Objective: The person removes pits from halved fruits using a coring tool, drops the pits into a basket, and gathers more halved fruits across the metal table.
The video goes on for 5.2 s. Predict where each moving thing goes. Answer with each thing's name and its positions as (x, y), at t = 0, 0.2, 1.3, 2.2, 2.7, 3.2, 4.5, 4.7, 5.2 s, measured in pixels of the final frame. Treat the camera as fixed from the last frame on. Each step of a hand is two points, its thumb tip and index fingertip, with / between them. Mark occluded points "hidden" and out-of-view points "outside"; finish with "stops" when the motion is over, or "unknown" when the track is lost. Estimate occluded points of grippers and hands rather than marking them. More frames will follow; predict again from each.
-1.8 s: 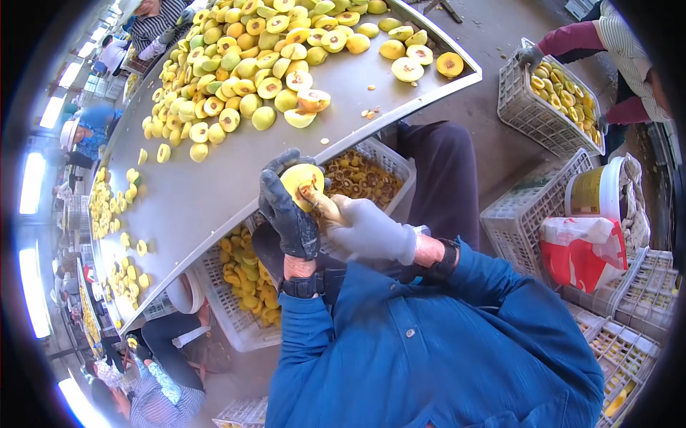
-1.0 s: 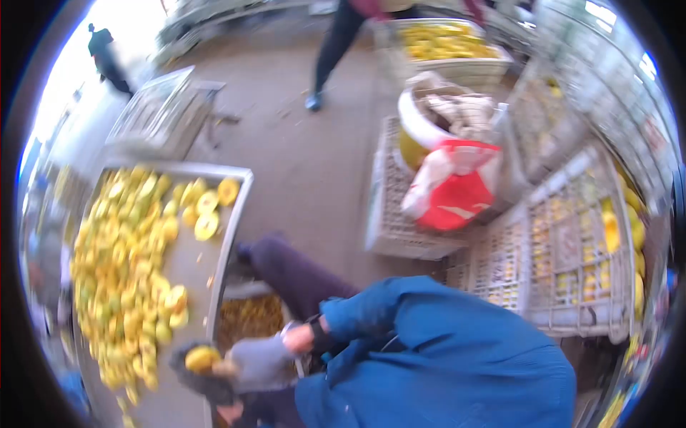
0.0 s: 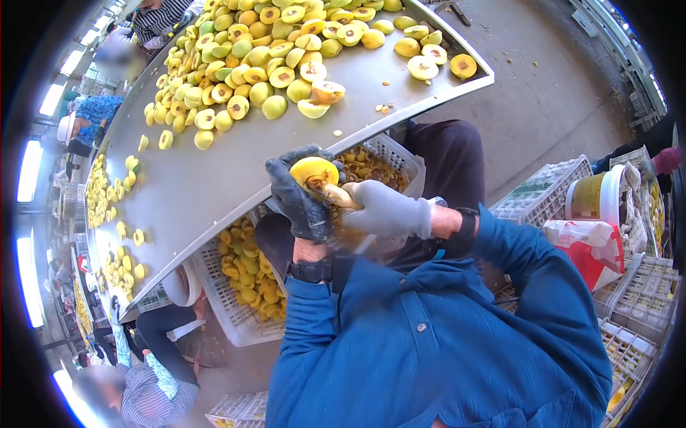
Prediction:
wooden-handled coring tool: (338, 196) (345, 198) (345, 200) (344, 208) (336, 205) (330, 200) (338, 219) (341, 216) (362, 206)
yellow peach half: (314, 173) (321, 175) (329, 177) (317, 181) (294, 193) (298, 194) (320, 188) (320, 190) (269, 210)
left hand: (269, 165)/(311, 152) (279, 157)/(322, 153) (319, 175)/(313, 147) (274, 180)/(310, 156) (246, 204)/(282, 169) (246, 202)/(284, 166) (257, 181)/(313, 158) (266, 190)/(308, 165) (261, 227)/(273, 207)
right hand: (343, 217)/(343, 208) (355, 218)/(354, 205) (353, 225)/(351, 226) (352, 223)/(357, 205) (341, 224)/(345, 205) (345, 217)/(346, 200) (347, 242)/(348, 230) (348, 233)/(348, 220) (371, 200)/(371, 190)

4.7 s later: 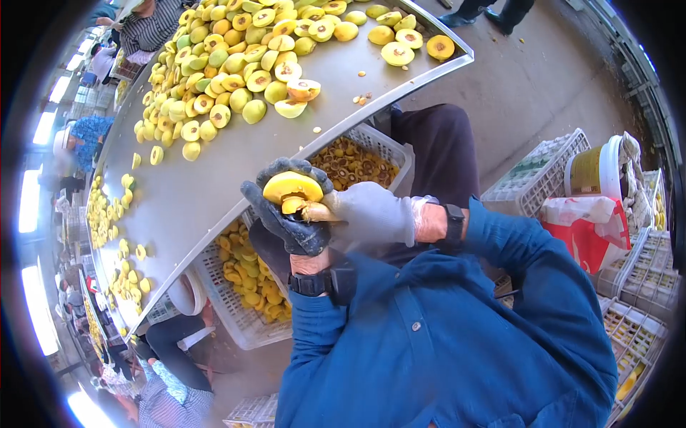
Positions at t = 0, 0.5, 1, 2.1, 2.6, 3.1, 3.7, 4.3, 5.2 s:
wooden-handled coring tool: (318, 213) (346, 201) (362, 194) (336, 177) (304, 197) (316, 209) (323, 223) (304, 214) (364, 186)
yellow peach half: (293, 189) (253, 213) hidden hidden hidden hidden hidden hidden hidden
greenish peach half: (254, 111) (254, 111) (254, 111) (248, 145) (275, 190) (291, 189) (301, 200) (270, 188) hidden
left hand: (240, 196)/(278, 166) (246, 231)/(256, 211) (258, 310)/(260, 303) (233, 143)/(243, 133) (249, 190)/(265, 169) (256, 186)/(281, 167) (267, 184)/(312, 183) (242, 184)/(260, 169) (294, 111)/(270, 96)
right hand: (327, 230)/(326, 216) (360, 193)/(359, 183) (366, 207)/(363, 192) (336, 192)/(343, 180) (309, 216)/(320, 199) (321, 234)/(324, 242) (325, 247)/(333, 250) (312, 228)/(312, 220) (365, 198)/(372, 185)

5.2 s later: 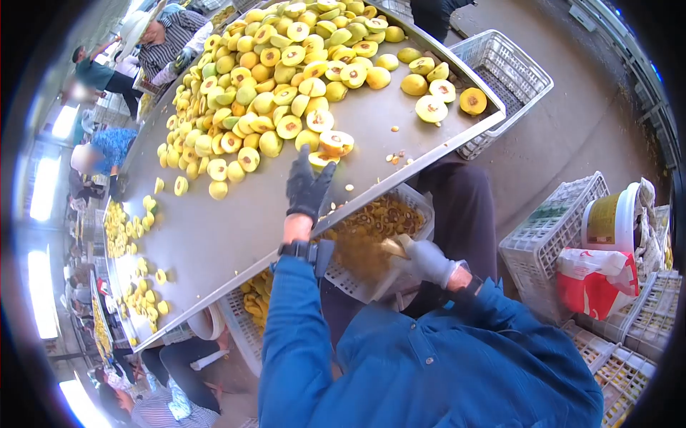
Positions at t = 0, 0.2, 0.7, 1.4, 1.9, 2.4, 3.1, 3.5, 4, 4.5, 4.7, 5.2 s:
wooden-handled coring tool: (393, 247) (402, 238) (350, 235) (355, 273) (373, 277) (375, 278) (352, 281) (376, 256) (398, 249) (393, 187) (382, 208) (381, 192)
pale yellow-green peach half: (323, 162) (324, 164) (314, 242) (331, 264) (354, 269) (358, 266) (319, 258) (274, 291) hidden hidden hidden hidden
large orange-yellow peach half: (337, 143) (337, 143) (337, 143) (337, 143) (337, 143) (337, 143) (337, 143) (337, 143) (332, 150) (357, 191) (354, 228) (355, 202)
left hand: (327, 169)/(302, 150) (333, 175)/(311, 147) (326, 253)/(302, 228) (328, 262)/(313, 241) (327, 282)/(330, 266) (329, 256)/(359, 239) (277, 256)/(312, 234) (260, 298)/(263, 277) (330, 165)/(306, 143) (367, 207)/(348, 160) (366, 245)/(339, 195) (321, 228)/(295, 203)
right hand: (394, 260)/(401, 246) (397, 249)/(401, 236) (344, 258)/(348, 241) (362, 289)/(368, 273) (389, 291)/(390, 277) (378, 300)/(377, 299) (359, 299)/(355, 294) (383, 262)/(381, 250) (396, 262)/(401, 249) (383, 208)/(386, 190) (368, 230)/(365, 216) (369, 204)/(365, 206)

